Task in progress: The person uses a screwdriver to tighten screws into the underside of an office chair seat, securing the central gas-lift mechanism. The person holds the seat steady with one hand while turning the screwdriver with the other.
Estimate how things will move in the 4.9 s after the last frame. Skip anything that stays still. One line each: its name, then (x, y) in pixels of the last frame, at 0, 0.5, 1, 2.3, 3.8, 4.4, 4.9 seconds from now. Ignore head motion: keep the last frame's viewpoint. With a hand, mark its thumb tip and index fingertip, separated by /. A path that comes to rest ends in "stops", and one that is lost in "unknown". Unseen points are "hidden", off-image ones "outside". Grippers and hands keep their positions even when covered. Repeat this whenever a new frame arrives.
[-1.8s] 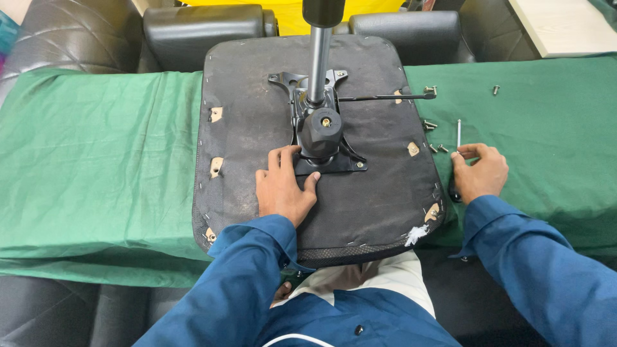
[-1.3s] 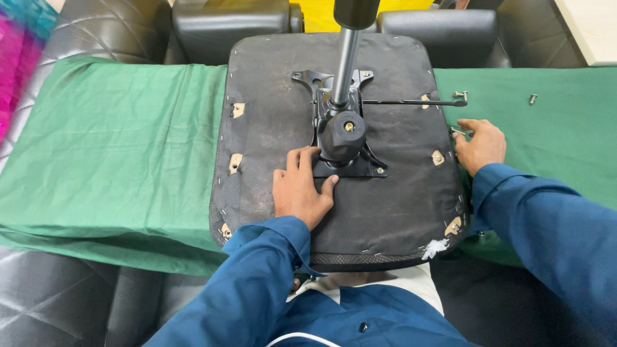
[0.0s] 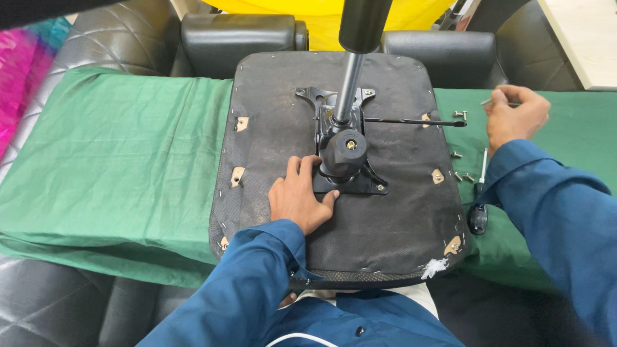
black and yellow screwdriver: (480, 191) (480, 191) (480, 191) (480, 191) (482, 74) (469, 75) (471, 70)
small silver screw: (487, 102) (430, 113) (429, 115) (429, 116) stops
right hand: (497, 92)/(497, 91) (436, 106)/(438, 100) (433, 115)/(436, 106) (483, 188)/(502, 181) (496, 55)/(532, 21) (481, 50)/(509, 17) (482, 36)/(502, 10)

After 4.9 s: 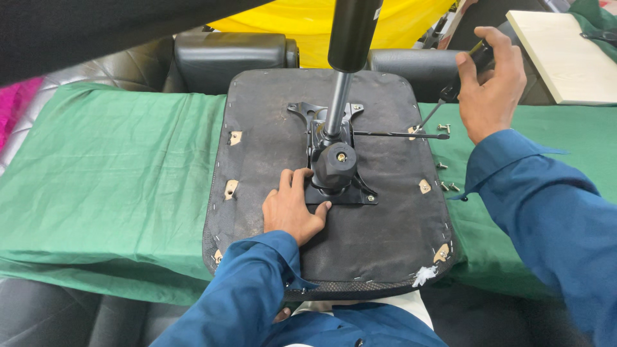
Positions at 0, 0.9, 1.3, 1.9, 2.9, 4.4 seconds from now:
right hand: (464, 55)/(481, 32) (479, 59)/(493, 34) (468, 60)/(481, 35) (472, 54)/(490, 19) (460, 58)/(471, 23) (464, 52)/(475, 26)

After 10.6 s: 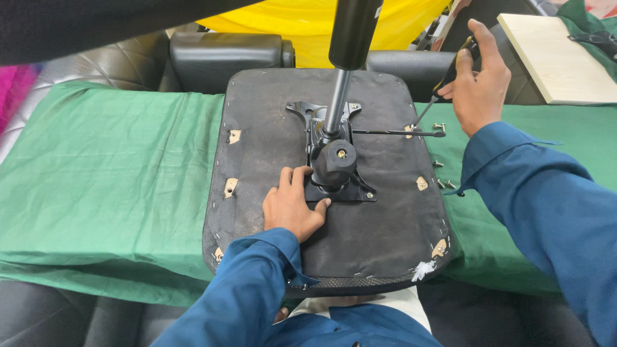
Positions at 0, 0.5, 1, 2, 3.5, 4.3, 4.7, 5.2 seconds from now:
right hand: (458, 52)/(467, 24) (466, 52)/(469, 22) (466, 51)/(467, 27) (468, 55)/(474, 27) (462, 57)/(471, 33) (471, 62)/(478, 37) stops

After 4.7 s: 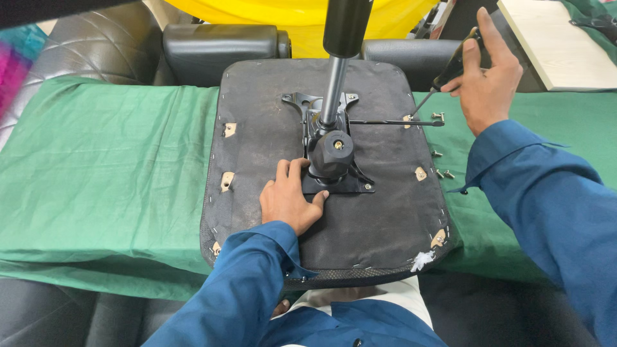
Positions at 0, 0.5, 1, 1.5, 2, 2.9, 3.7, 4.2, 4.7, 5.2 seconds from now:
right hand: (469, 50)/(477, 23) (469, 54)/(478, 25) (463, 45)/(473, 21) (464, 46)/(473, 24) (461, 47)/(469, 29) (462, 43)/(467, 20) (463, 48)/(469, 22) (460, 38)/(467, 17) (458, 48)/(465, 25) (462, 40)/(469, 19)

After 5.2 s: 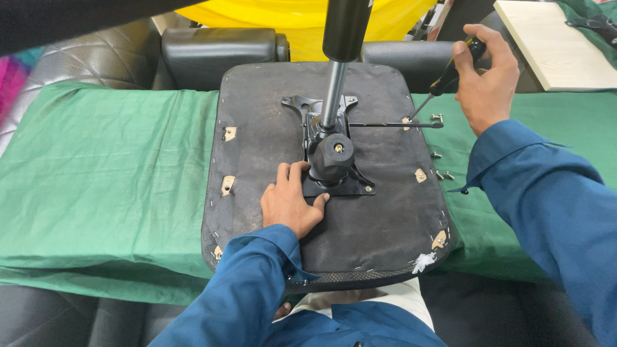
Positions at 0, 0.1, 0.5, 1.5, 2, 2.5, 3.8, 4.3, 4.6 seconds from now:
right hand: (459, 45)/(466, 24) (468, 46)/(470, 23) (463, 42)/(467, 22) (469, 55)/(474, 24) (466, 59)/(470, 30) (459, 49)/(457, 33) (479, 64)/(490, 29) (477, 63)/(484, 35) (474, 61)/(484, 36)

